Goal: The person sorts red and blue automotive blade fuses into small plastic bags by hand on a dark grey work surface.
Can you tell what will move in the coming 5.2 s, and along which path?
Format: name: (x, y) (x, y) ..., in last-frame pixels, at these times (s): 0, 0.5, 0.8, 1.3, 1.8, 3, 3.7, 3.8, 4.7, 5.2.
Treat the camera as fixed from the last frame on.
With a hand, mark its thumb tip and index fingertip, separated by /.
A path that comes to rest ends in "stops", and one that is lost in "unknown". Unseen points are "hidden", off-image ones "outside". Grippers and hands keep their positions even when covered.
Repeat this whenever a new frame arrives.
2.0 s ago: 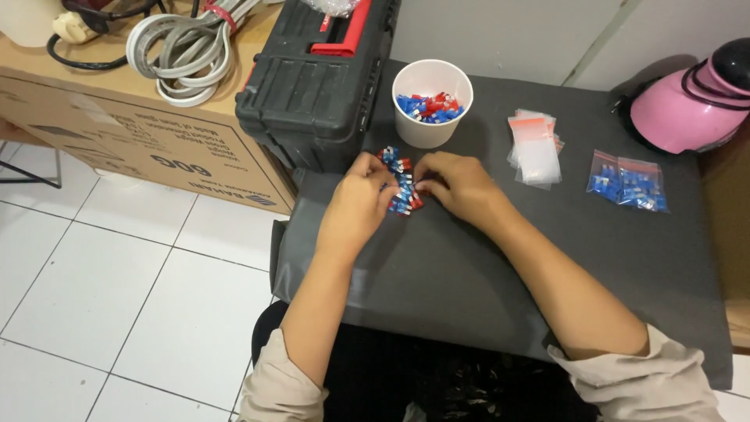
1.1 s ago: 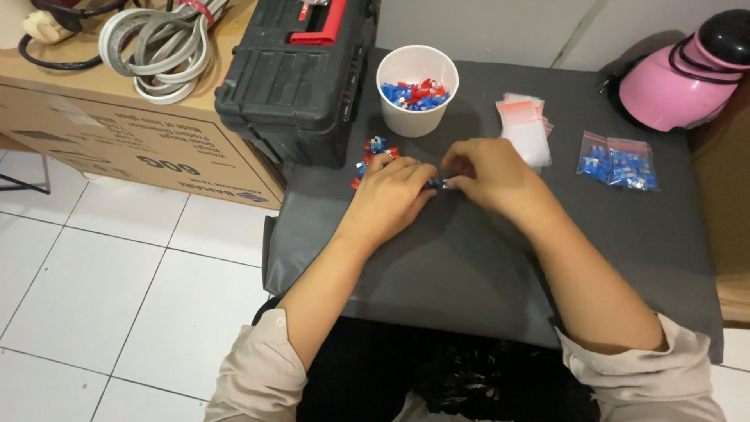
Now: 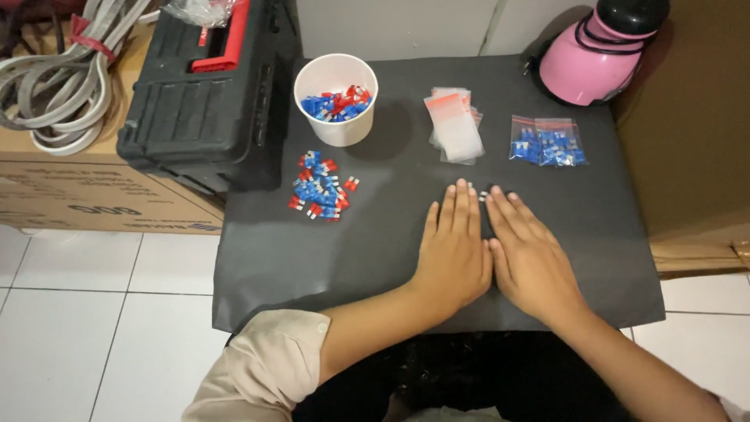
blue blade fuse: (485, 196) (517, 188) (519, 186) (510, 192) stops
blue blade fuse: (471, 188) (481, 189) (487, 190) (497, 191) stops
blue blade fuse: hidden hidden hidden hidden hidden hidden (387, 213) (397, 211) (507, 201) (506, 200)
left hand: (486, 248)/(473, 195) (500, 246)/(506, 195) (497, 245)/(506, 195) (448, 280)/(433, 226) (342, 221)/(326, 199) (318, 205)/(318, 201) (397, 246)/(388, 217) (403, 247)/(397, 216) (506, 251)/(509, 208) (499, 259)/(504, 210)
right hand: (494, 244)/(487, 200) (512, 238)/(513, 196) (511, 237)/(518, 189) (456, 268)/(454, 216) (338, 196)/(330, 178) (340, 180)/(338, 175) (415, 247)/(402, 210) (416, 246)/(406, 208) (521, 240)/(527, 204) (511, 244)/(531, 198)

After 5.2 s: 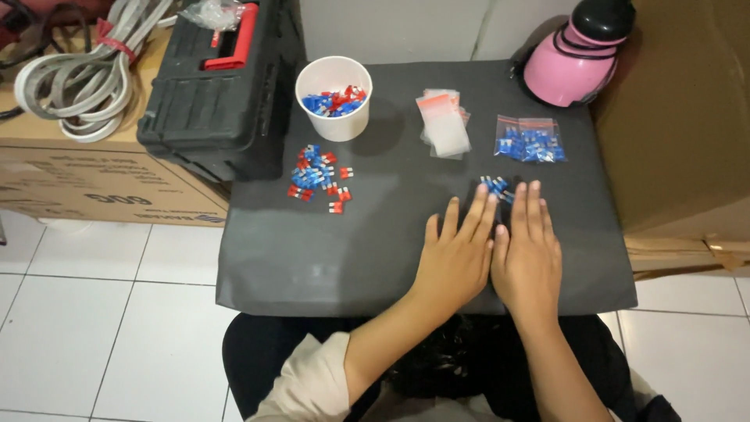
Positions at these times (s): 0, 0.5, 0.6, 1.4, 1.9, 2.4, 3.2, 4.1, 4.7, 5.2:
blue blade fuse: hidden hidden hidden (314, 182) (349, 179) (411, 194) (511, 195) (508, 198) hidden hidden
blue blade fuse: hidden hidden hidden hidden hidden (386, 193) (491, 189) (493, 195) hidden hidden
left hand: (489, 245)/(493, 197) (373, 243)/(345, 201) (324, 216)/(296, 185) (303, 195)/(301, 187) (345, 182)/(342, 178) (389, 206)/(390, 191) (489, 236)/(490, 196) (439, 257)/(432, 215) (304, 181)/(293, 160) (310, 183)/(304, 175)
right hand: (501, 231)/(520, 187) (389, 232)/(379, 194) (356, 212)/(343, 174) (313, 193)/(313, 175) (348, 181)/(348, 168) (421, 181)/(410, 174) (499, 234)/(503, 197) (448, 243)/(442, 207) (329, 182)/(327, 163) (326, 180)/(328, 168)

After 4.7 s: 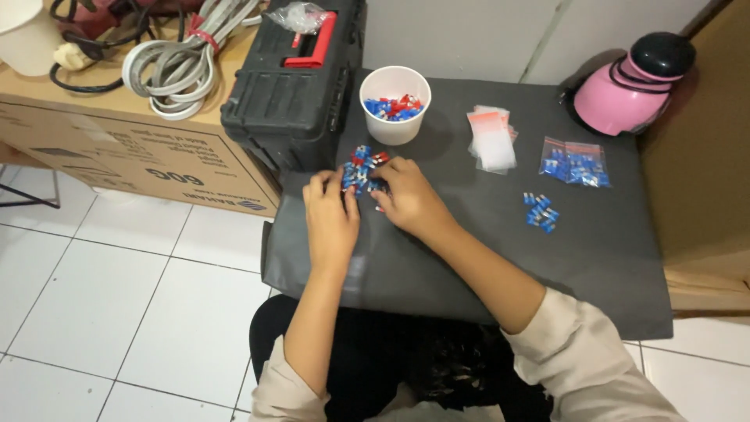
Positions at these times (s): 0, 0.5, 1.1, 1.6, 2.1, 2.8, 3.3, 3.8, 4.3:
blue blade fuse: hidden hidden (450, 223) (492, 222) (536, 215) hidden hidden hidden hidden
blue blade fuse: hidden (374, 188) (477, 220) (512, 223) (552, 224) hidden hidden hidden hidden
blue blade fuse: hidden hidden hidden hidden hidden hidden (367, 203) (363, 226) (498, 232)
left hand: (350, 191)/(343, 169) (355, 193)/(350, 185) (448, 223)/(446, 218) (486, 261)/(494, 227) (533, 259)/(537, 218) (430, 235)/(400, 192) (378, 224)/(361, 212) (372, 240)/(365, 233) (477, 285)/(486, 240)
right hand: (372, 194)/(372, 176) (371, 192)/(373, 181) (477, 229)/(474, 220) (496, 256)/(506, 228) (542, 261)/(546, 226) (449, 239)/(444, 204) (372, 200)/(370, 198) (371, 232)/(362, 221) (486, 273)/(504, 231)

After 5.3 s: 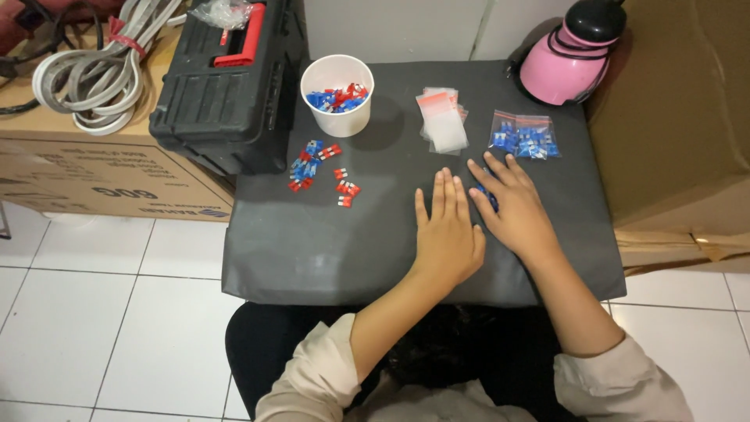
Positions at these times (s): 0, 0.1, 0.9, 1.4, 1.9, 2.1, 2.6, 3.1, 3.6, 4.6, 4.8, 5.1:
small clear zip bag with red strip: (443, 122) (443, 122) (443, 122) (443, 122) (445, 125) (443, 125) (453, 139) (444, 151) (452, 136) (452, 139) (450, 133) (447, 115)
left hand: (477, 230)/(458, 183) (471, 228)/(449, 182) (340, 199)/(306, 159) (368, 195)/(337, 143) (416, 109)/(416, 105) (415, 114)/(423, 125) (432, 117)/(437, 115) (454, 143)/(442, 131) (461, 130)/(450, 123) (444, 141)/(441, 143) (437, 141)/(431, 142) (436, 140)/(431, 142)
right hand: (473, 192)/(469, 164) (476, 193)/(470, 169) (322, 176)/(310, 142) (403, 123)/(397, 98) (447, 133)/(447, 129) (449, 122)/(446, 111) (443, 135)/(442, 120) (448, 136)/(449, 132) (458, 126)/(460, 119) (452, 141)/(456, 140) (455, 134)/(465, 136) (455, 138)/(444, 135)

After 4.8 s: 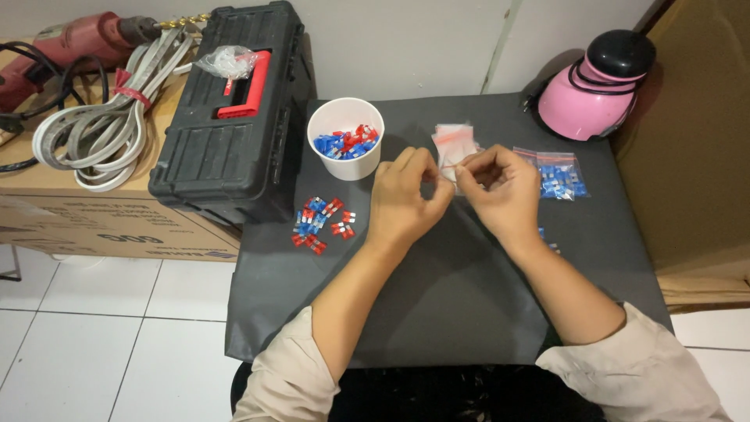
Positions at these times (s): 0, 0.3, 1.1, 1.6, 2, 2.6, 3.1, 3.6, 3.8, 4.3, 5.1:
small clear zip bag with red strip: (452, 171) (449, 154) (452, 170) (454, 177) (457, 188) (455, 187) (455, 184) stops
left hand: (439, 179)/(433, 182) (439, 179)/(433, 182) (452, 186)/(457, 151) (452, 173)/(452, 142) (449, 195)/(465, 161) (452, 196)/(462, 169) (452, 197)/(460, 171) (460, 191)/(457, 165) (461, 194)/(456, 167) stops
right hand: (458, 171)/(468, 173) (458, 176)/(446, 175) (463, 176)/(458, 164) (465, 178)/(455, 176) (464, 195)/(455, 184) (457, 189)/(456, 177) (462, 192)/(461, 185) (526, 209)/(520, 203) (517, 211)/(506, 204) (496, 224)/(497, 217) (498, 218)/(497, 212)

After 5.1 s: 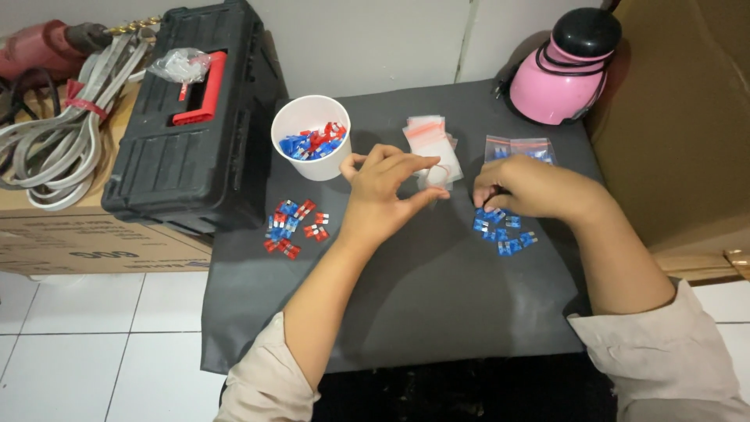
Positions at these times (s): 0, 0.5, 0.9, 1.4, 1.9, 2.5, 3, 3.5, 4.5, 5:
small clear zip bag with red strip: (435, 177) (435, 178) (434, 178) (432, 175) (438, 180) (445, 189) (444, 195) (442, 191) (436, 182) (441, 193)
blue blade fuse: (480, 211) (479, 193) (479, 190) (480, 192) (478, 197) (452, 179) (449, 191) hidden hidden hidden
blue blade fuse: hidden (480, 228) (480, 228) (480, 228) (480, 228) (480, 228) (480, 228) (480, 228) (467, 197) (448, 183)
left hand: (444, 194)/(437, 161) (443, 194)/(436, 160) (442, 195)/(436, 161) (439, 192)/(434, 157) (448, 200)/(443, 163) (454, 211)/(450, 172) (457, 216)/(452, 175) (452, 212)/(453, 175) (445, 200)/(443, 162) (452, 212)/(448, 174)
right hand: (482, 213)/(481, 206) (491, 193)/(487, 183) (481, 193)/(474, 188) (473, 184)/(467, 180) (483, 201)/(477, 189) (470, 177)/(456, 173) (463, 188)/(449, 188) (468, 177)/(457, 180) (467, 211)/(463, 193) (462, 180)/(449, 178)

